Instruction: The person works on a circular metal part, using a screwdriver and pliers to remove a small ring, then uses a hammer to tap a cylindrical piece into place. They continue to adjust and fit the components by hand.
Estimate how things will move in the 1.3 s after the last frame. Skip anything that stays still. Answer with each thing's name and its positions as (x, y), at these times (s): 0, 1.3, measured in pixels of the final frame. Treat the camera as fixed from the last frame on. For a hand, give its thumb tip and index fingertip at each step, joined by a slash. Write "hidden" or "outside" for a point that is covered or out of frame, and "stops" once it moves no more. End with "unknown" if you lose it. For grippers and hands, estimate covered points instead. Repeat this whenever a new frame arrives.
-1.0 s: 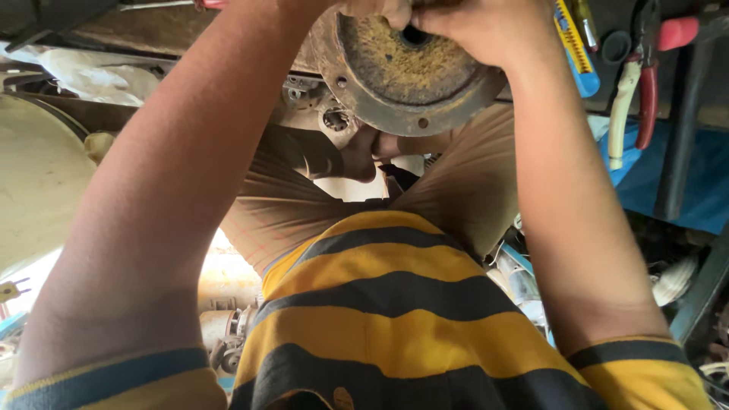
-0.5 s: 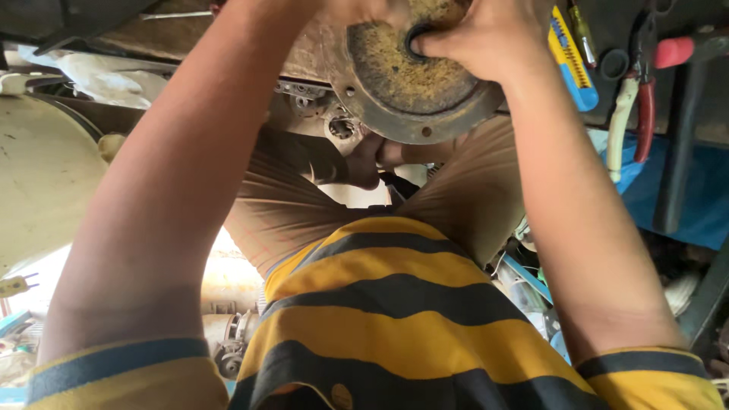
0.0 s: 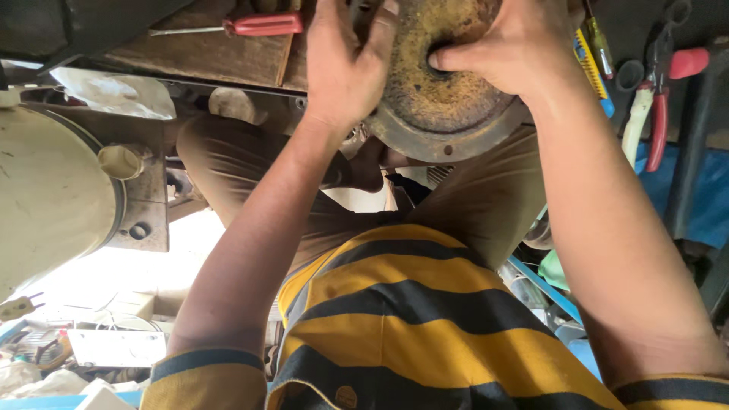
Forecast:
rusty round metal flange plate: (442, 59) (456, 54)
left hand: (390, 3)/outside (335, 10)/outside
right hand: (440, 62)/outside (459, 55)/outside

